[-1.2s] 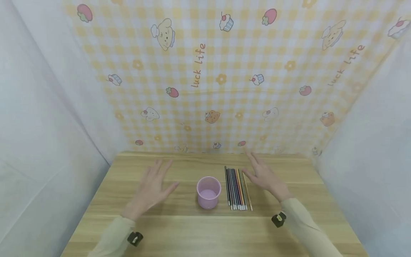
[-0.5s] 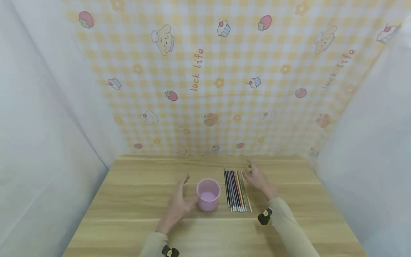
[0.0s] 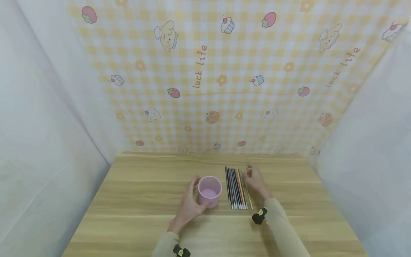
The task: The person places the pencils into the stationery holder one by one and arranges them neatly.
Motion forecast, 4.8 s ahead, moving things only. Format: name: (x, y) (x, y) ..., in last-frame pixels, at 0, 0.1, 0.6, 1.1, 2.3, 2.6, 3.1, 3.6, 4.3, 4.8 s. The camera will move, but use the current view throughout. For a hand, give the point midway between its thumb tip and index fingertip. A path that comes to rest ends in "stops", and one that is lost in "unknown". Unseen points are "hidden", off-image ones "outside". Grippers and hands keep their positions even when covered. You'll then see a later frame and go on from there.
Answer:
light wooden pencil: (248, 190) (248, 190) (248, 190) (250, 190) (252, 172) (247, 165) (229, 151) (211, 165) (205, 179) (205, 182)
right hand: (244, 170) (243, 171) (242, 174) (243, 174) (251, 154) (247, 147) (231, 136) (210, 146) (201, 165) (201, 169)

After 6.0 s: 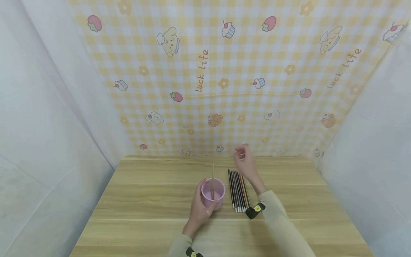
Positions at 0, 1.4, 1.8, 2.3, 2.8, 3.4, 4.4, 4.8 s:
green pencil: (247, 191) (247, 191) (250, 192) (254, 191) (256, 186) (253, 174) (235, 158) (225, 164)
right hand: (233, 153) (243, 176) (245, 181) (250, 180) (253, 171) (250, 158) (236, 148) (226, 152)

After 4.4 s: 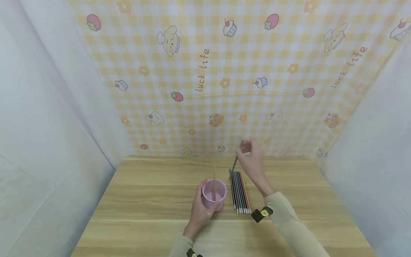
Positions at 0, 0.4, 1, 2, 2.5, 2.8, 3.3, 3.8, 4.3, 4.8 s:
green pencil: (236, 158) (226, 165) (219, 180) (214, 182) stops
yellow-orange pencil: (246, 192) (246, 192) (246, 192) (246, 192) (246, 192) (246, 192) (246, 192) (249, 192) (254, 194) (254, 192)
right hand: (237, 148) (227, 153) (218, 166) (225, 164) (237, 164) (240, 169) (243, 176) (243, 179) (246, 181) (247, 176)

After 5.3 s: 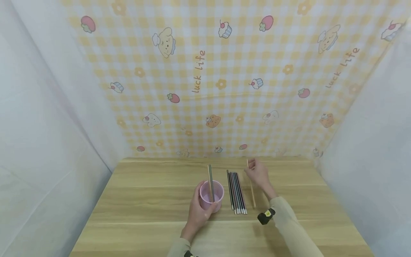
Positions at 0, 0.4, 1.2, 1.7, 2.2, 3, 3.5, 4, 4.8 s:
yellow-orange pencil: (251, 183) (250, 175) (240, 167) (229, 163) (218, 176) (214, 184) stops
right hand: (245, 167) (247, 161) (241, 151) (230, 149) (217, 159) (213, 169) (225, 159) (236, 157) (240, 172)

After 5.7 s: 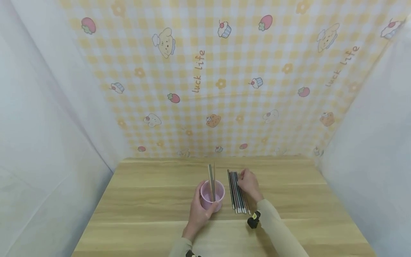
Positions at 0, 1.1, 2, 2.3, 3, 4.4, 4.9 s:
red pencil: (245, 193) (246, 183) (240, 167) (236, 162) (222, 168) (214, 182) (214, 182)
right hand: (240, 180) (242, 167) (241, 153) (238, 147) (222, 154) (226, 164) (233, 163)

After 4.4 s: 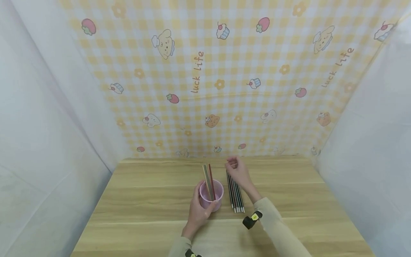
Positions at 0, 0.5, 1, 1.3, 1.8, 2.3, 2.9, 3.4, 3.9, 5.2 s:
black pencil: (240, 192) (240, 192) (240, 192) (240, 192) (241, 191) (247, 193) (250, 193) (248, 186) (246, 180) (235, 165)
right hand: (224, 163) (231, 162) (235, 168) (236, 172) (236, 178) (239, 181) (241, 178) (242, 171) (243, 164) (236, 152)

